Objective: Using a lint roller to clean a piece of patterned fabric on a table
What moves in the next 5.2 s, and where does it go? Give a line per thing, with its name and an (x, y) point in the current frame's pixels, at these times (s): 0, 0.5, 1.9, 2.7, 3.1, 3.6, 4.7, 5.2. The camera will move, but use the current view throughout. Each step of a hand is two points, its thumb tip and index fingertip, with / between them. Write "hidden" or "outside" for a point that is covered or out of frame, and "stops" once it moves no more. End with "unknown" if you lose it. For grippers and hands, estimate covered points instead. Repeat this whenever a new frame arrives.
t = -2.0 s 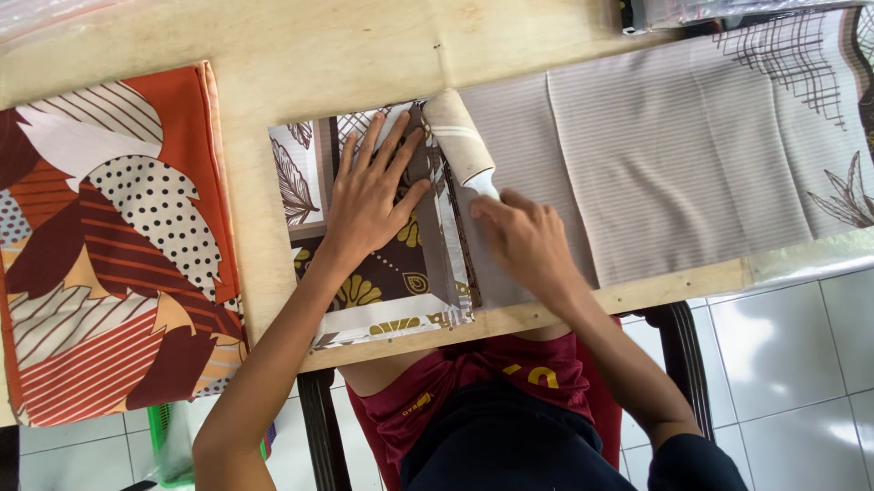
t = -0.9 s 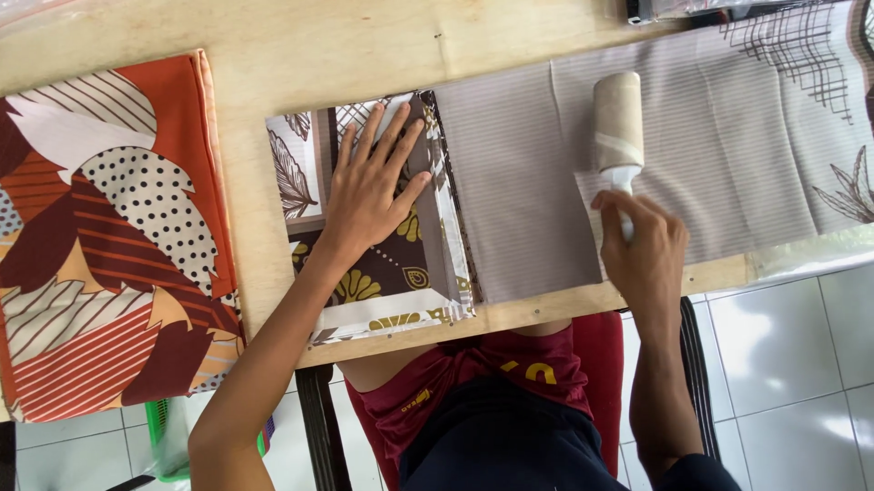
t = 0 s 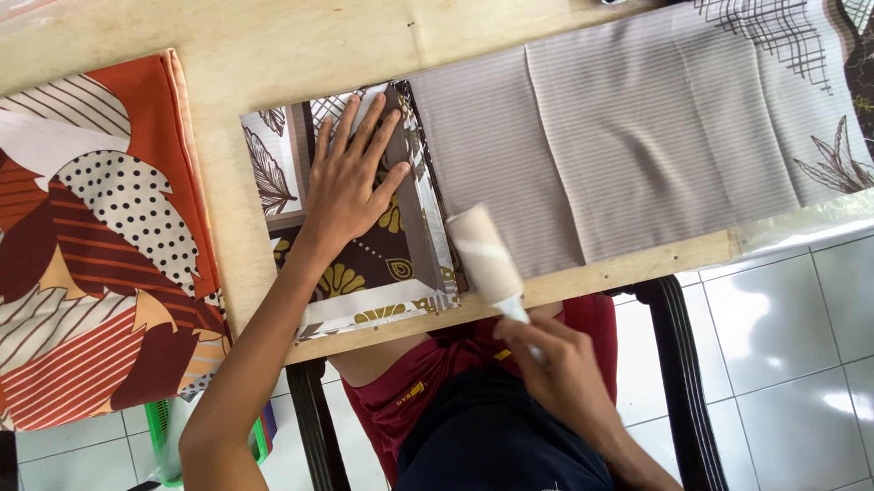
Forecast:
lint roller with white handle: (494, 276) (671, 222) (356, 2) (356, 2) (356, 2) (356, 2) (356, 2) (365, 14)
grey and brown leaf-patterned fabric: (574, 164) (574, 164) (502, 178) (571, 168) (651, 147) (627, 134) (619, 134) (628, 134)
left hand: (407, 163)/(398, 110) (406, 162)/(392, 108) (284, 297)/(265, 276) (358, 267)/(357, 255) (483, 233)/(490, 229) (569, 221)/(597, 199) (598, 274)/(590, 233) (441, 206)/(409, 190)
right hand: (507, 345)/(496, 332) (653, 285)/(641, 277) (260, 132)/(249, 115) (249, 29)/(233, 20) outside (517, 2)/(503, 19) (527, 37)/(515, 41) (393, 34)/(400, 24)

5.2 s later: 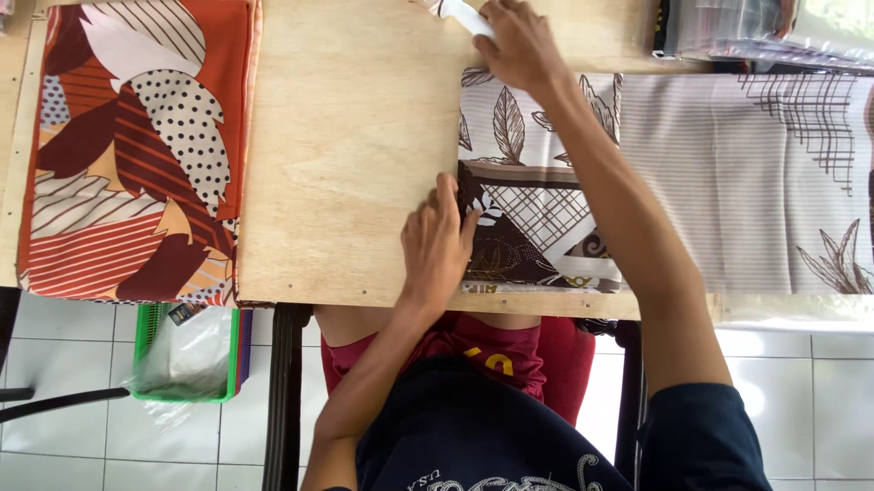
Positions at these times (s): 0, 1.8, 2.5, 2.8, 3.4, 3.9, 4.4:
lint roller with white handle: (457, 11) hidden (551, 48) (560, 50) (464, 85) (452, 113) (443, 199)
grey and brown leaf-patterned fabric: (676, 184) (633, 182) stops
left hand: (476, 206)/(451, 183) (508, 267)/(519, 230) (453, 89)/(446, 82) (479, 132)/(485, 107) (510, 291)/(541, 239) (481, 240)/(498, 225) (474, 125)/(487, 107)

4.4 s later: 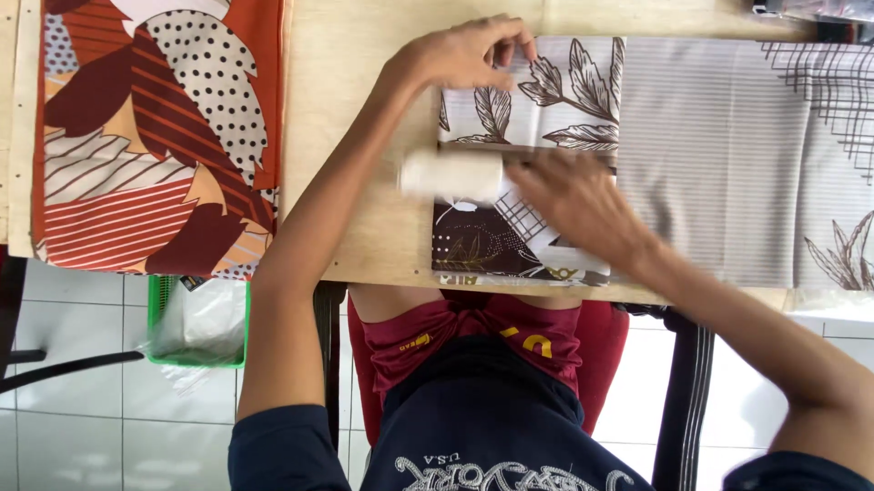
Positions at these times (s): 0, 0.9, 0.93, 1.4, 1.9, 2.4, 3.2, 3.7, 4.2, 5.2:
lint roller with white handle: (478, 177) (514, 268) (509, 268) (508, 256) (706, 250) (625, 119) (578, 72) (609, 75) (644, 62) (642, 45)
left hand: (511, 90)/(526, 69) (551, 118)/(571, 108) (548, 114)/(569, 107) (517, 154)/(522, 132) (550, 265)/(572, 231) (574, 338)/(636, 297) (532, 77)/(523, 68) (511, 83)/(513, 60) (508, 85)/(524, 53) (540, 119)/(531, 38)
right hand: (535, 181)/(510, 168) (529, 340)/(518, 332) (523, 336)/(509, 334) (507, 318)/(493, 325) (720, 303)/(721, 285) (661, 140)/(658, 120) (590, 141)/(571, 131) (599, 135)/(590, 139) (624, 121)/(616, 123) (634, 109)/(619, 106)

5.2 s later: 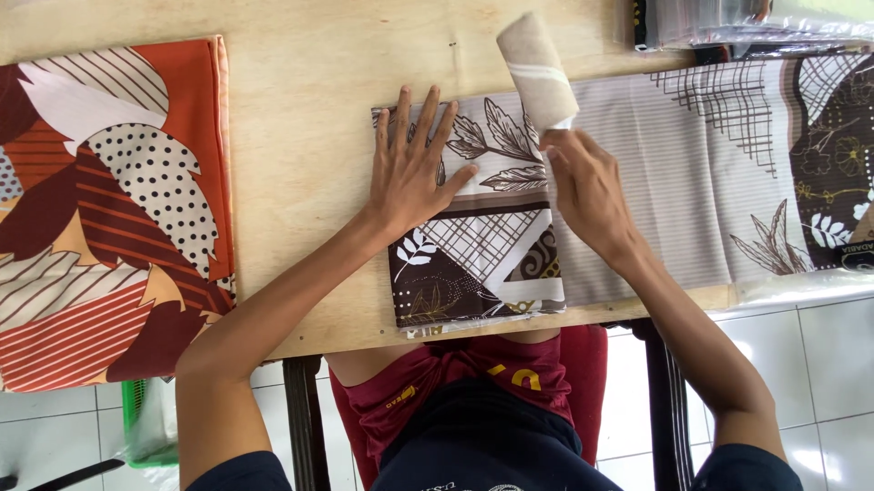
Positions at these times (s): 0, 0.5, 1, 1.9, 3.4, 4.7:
lint roller with white handle: (546, 98) (455, 42) (466, 40) (471, 75) (556, 220) (533, 166)
left hand: (477, 169)/(454, 101) (466, 165)/(429, 88) (453, 161)/(378, 78) (468, 176)/(443, 98) (516, 168)/(544, 147) (540, 350)/(586, 291)
right hand: (553, 151)/(540, 150) (469, 85)/(458, 90) (477, 83)/(474, 85) (492, 130)/(470, 124) (589, 226)/(584, 210) (563, 170)/(562, 152)

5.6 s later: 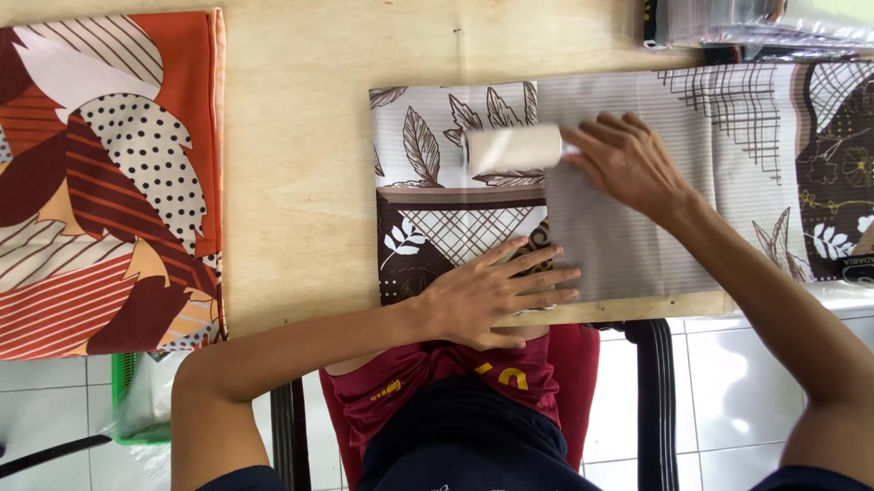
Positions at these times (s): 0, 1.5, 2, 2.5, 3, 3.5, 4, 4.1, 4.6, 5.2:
lint roller with white handle: (538, 147) (406, 78) (453, 66) (459, 116) (555, 106) (538, 125) (601, 146) (583, 169) (551, 249) (556, 320)
left hand: (524, 346)/(578, 295) (486, 308)/(518, 263) (421, 146)/(425, 140) (427, 109)/(420, 99) (427, 112)/(416, 95) (429, 109)/(422, 87) (466, 64)/(474, 72) (506, 59)/(515, 75) (535, 135)/(545, 110) (551, 121)/(552, 104)
right hand: (565, 153)/(566, 141) (434, 92)/(437, 72) (477, 134)/(460, 134) (470, 173)/(469, 177) (542, 150)/(533, 157) (528, 176)/(517, 181) (626, 183)/(644, 154) (611, 190)/(620, 161) (587, 255)/(581, 246) (597, 316)/(586, 300)

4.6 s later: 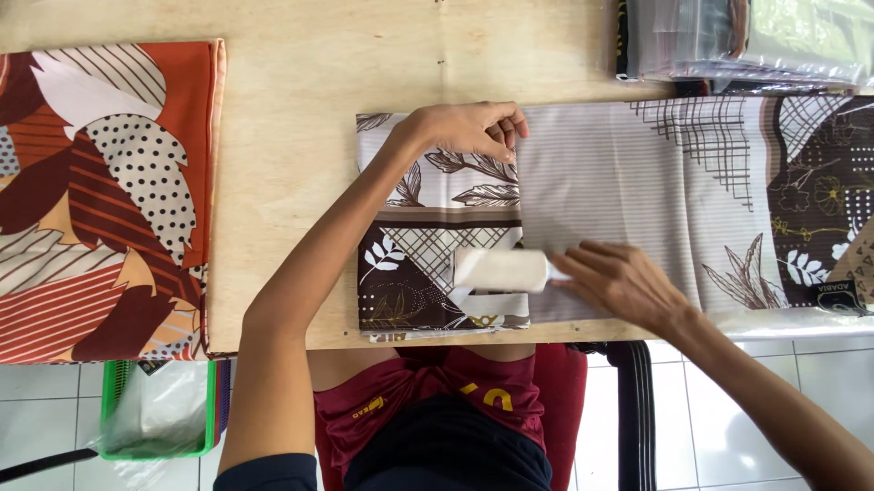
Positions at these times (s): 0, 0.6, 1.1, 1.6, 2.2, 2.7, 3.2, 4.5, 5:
lint roller with white handle: (524, 270) (528, 340) (519, 208) (501, 112) (396, 163) (388, 122) (394, 168) (425, 330) (416, 224)
left hand: (511, 161)/(522, 137) (522, 147)/(526, 131) (528, 371)/(559, 314) (518, 371)/(562, 317) (448, 336)/(479, 287) (451, 384)/(484, 322) (394, 287)/(409, 248) (409, 164)/(426, 141) (453, 343)/(460, 319)
right hand: (558, 276)/(553, 267) (567, 337)/(557, 321) (547, 214)/(546, 200) (528, 122)/(526, 106) (417, 169)/(420, 154) (413, 130)/(414, 115) (425, 178)/(428, 168) (457, 334)/(455, 318) (446, 234)/(441, 215)

